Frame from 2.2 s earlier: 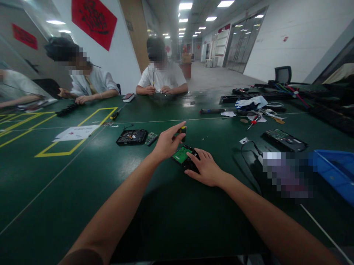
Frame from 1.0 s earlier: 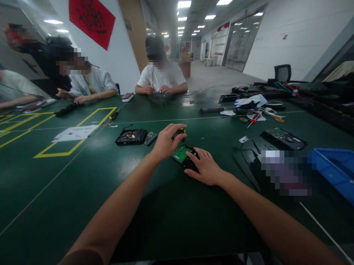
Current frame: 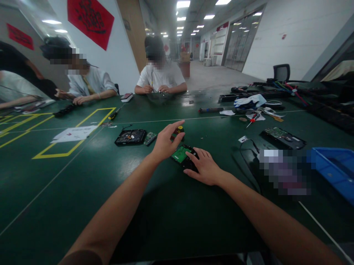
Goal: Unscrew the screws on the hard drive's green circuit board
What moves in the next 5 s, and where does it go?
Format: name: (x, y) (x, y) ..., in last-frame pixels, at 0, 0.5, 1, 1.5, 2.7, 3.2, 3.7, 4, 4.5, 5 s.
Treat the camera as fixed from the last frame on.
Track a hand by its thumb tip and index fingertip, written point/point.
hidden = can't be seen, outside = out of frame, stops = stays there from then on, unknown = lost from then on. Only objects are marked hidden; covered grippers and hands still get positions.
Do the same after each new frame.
left hand: (183, 134)/(185, 122) (184, 134)/(186, 126) (182, 135)/(189, 123) (181, 134)/(188, 122) (181, 133)/(189, 124) (181, 132)/(187, 124) (184, 134)/(184, 128) (188, 137)/(182, 130) (182, 134)/(189, 124) (183, 135)/(188, 126)

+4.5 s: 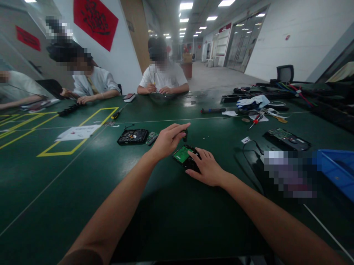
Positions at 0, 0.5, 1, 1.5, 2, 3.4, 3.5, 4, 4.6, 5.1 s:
left hand: (183, 134)/(190, 124) (185, 135)/(190, 126) (187, 134)/(185, 124) (183, 134)/(187, 121) (183, 134)/(190, 123) (184, 134)/(188, 123) (183, 134)/(188, 122) (183, 135)/(190, 123) (187, 137)/(183, 125) (184, 134)/(188, 123)

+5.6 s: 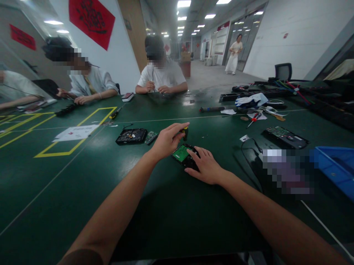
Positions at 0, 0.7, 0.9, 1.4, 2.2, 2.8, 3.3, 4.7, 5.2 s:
left hand: (183, 134)/(191, 124) (187, 134)/(186, 126) (188, 136)/(184, 128) (184, 134)/(189, 123) (184, 132)/(187, 119) (183, 134)/(188, 118) (184, 133)/(189, 121) (184, 132)/(187, 122) (184, 132)/(185, 122)

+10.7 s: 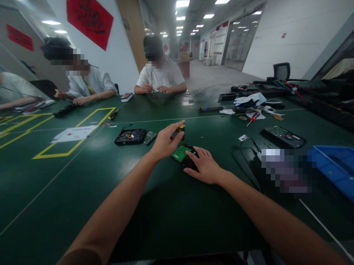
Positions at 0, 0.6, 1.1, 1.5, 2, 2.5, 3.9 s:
left hand: (182, 134)/(185, 121) (186, 135)/(181, 128) (180, 133)/(187, 122) (184, 134)/(185, 124) (182, 133)/(184, 119) (183, 134)/(183, 123) (184, 134)/(182, 125)

